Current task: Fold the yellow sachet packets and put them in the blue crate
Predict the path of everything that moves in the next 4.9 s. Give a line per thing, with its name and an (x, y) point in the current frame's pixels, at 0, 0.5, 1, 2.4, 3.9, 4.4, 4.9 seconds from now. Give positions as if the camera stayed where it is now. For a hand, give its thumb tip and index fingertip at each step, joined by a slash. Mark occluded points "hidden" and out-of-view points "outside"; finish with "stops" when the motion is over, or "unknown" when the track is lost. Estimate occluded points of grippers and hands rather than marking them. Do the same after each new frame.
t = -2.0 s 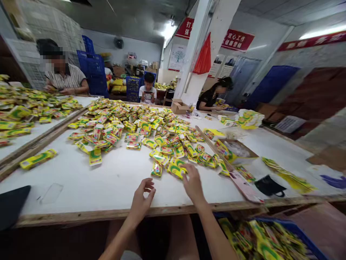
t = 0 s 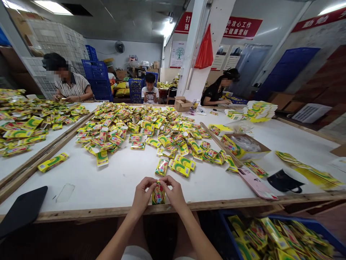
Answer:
yellow sachet packet: (158, 194) (269, 218) hidden hidden hidden hidden hidden
yellow sachet packet: (162, 167) (163, 165) (160, 184) (155, 193) hidden hidden hidden
yellow sachet packet: (180, 168) (180, 168) (180, 168) (180, 168) (182, 177) (162, 192) (163, 192)
left hand: (157, 182)/(158, 181) (166, 173)/(159, 161) (160, 195)/(155, 177) (154, 180)/(154, 181) unknown
right hand: (161, 180)/(159, 182) (254, 206)/(255, 202) (167, 180)/(170, 174) (158, 179)/(157, 181) (177, 177)/(180, 168) (169, 181)/(168, 179) (168, 181)/(166, 181)

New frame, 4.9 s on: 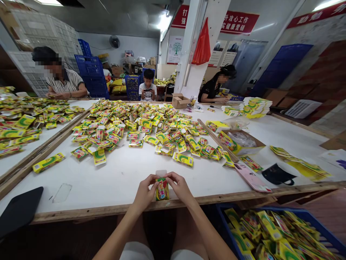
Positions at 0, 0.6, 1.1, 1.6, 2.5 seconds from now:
yellow sachet packet: (162, 188) (163, 190) (163, 189) (220, 187) hidden
yellow sachet packet: (183, 159) (183, 159) (183, 159) (183, 159) (157, 186)
left hand: (159, 181)/(161, 179) (161, 179)/(161, 178) (160, 176)/(160, 177) (153, 179)/(152, 178) (157, 181)/(152, 173)
right hand: (167, 178)/(164, 178) (165, 177)/(163, 178) (166, 177)/(164, 177) (223, 182)/(222, 180) (161, 183)/(162, 177)

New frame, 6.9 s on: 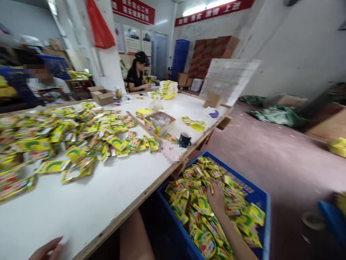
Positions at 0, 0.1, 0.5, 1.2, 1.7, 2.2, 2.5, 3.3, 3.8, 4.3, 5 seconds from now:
yellow sachet packet: hidden hidden hidden (49, 223) (47, 245) (47, 249) (53, 251) (51, 255) (90, 223) hidden hidden
yellow sachet packet: hidden hidden hidden (43, 222) (15, 246) (15, 246) (15, 246) (15, 246) (24, 238) (70, 224) (57, 246)
right hand: (210, 184)/(207, 179) (191, 179)/(188, 173) (95, 168)/(88, 165) (49, 215)/(52, 221) (47, 228)/(56, 235) (65, 231)/(71, 217) (63, 232)/(65, 220) (55, 227)/(57, 227) (99, 218)/(99, 215) (103, 212)/(103, 204) (62, 224)/(68, 211)

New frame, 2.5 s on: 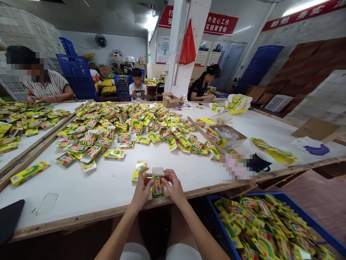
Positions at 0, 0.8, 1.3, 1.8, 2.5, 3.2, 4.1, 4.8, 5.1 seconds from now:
yellow sachet packet: (158, 185) (158, 186) (183, 181) hidden hidden hidden hidden hidden hidden
yellow sachet packet: (139, 171) (139, 171) (142, 170) (156, 178) (152, 185) (153, 186) (166, 185) hidden hidden
yellow sachet packet: hidden hidden hidden hidden hidden hidden hidden (98, 155) (114, 168)
yellow sachet packet: (114, 154) (114, 154) (114, 154) (114, 154) (114, 154) (114, 154) (114, 154) (114, 154) (126, 174)
yellow sachet packet: (89, 165) (89, 165) (89, 165) (89, 165) (89, 165) (89, 165) (89, 165) (89, 165) (100, 184)
left hand: (154, 179)/(152, 170) (156, 175)/(156, 173) (151, 172)/(149, 167) (154, 172)/(150, 166) (152, 178)/(151, 175) (151, 177)/(151, 170) (140, 176)/(142, 171) (101, 133)/(98, 133) (125, 141)/(123, 138)
right hand: (163, 178)/(163, 172) (160, 173)/(160, 174) (191, 182)/(189, 180) (183, 182)/(183, 177) (159, 174)/(161, 168) (156, 174)/(154, 171) (173, 178)/(172, 177) unknown

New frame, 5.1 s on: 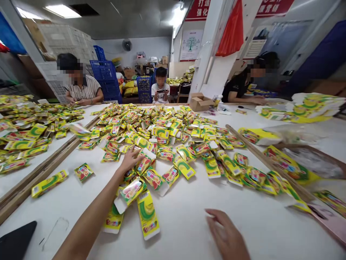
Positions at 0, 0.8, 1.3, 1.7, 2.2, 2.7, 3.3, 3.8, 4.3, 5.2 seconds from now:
yellow sachet packet: hidden (216, 257) outside outside outside outside outside outside hidden hidden
yellow sachet packet: (131, 192) (158, 237) (158, 237) (158, 237) (158, 237) (158, 237) (158, 237) (158, 237) (166, 236) outside
yellow sachet packet: (114, 218) (131, 253) stops
yellow sachet packet: (129, 174) (136, 203) stops
left hand: (147, 157)/(144, 152) (217, 255)/(206, 228) outside/(214, 244) outside/(214, 250) outside/(215, 252) outside/(215, 254) (214, 256)/(215, 255) outside (160, 245)/(160, 221) (196, 259)/(193, 245)
right hand: (202, 219)/(199, 213) (225, 247)/(225, 234) (232, 259)/(224, 246) (230, 259)/(223, 255) outside/(224, 258) outside/(223, 255) (227, 253)/(221, 255) outside/(216, 256) outside (208, 250)/(202, 240)

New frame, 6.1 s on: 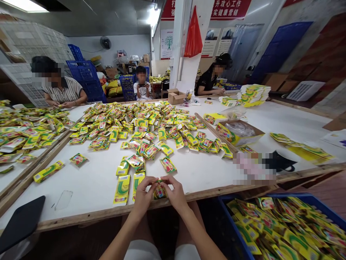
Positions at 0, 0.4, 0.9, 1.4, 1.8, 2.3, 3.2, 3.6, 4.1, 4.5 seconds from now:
yellow sachet packet: (159, 191) (275, 209) hidden hidden hidden hidden hidden hidden hidden hidden
yellow sachet packet: (138, 183) (141, 184) (162, 186) (161, 187) (161, 187) (162, 188) hidden hidden hidden hidden
yellow sachet packet: (135, 161) (135, 161) (135, 161) (135, 161) (135, 161) (135, 161) (135, 161) (155, 177) (159, 188) (158, 188)
left hand: (158, 184)/(159, 181) (144, 191)/(140, 178) (159, 180)/(152, 167) (158, 182)/(157, 173) (159, 181)/(158, 174) (159, 177)/(159, 175) (138, 160)/(128, 155) (153, 179)/(145, 165) (155, 178)/(157, 173) (156, 179)/(157, 175)
right hand: (161, 181)/(158, 180) (259, 196)/(263, 193) (162, 182)/(163, 174) (166, 180)/(165, 174) (165, 174)/(164, 170) (163, 175)/(162, 176) unknown

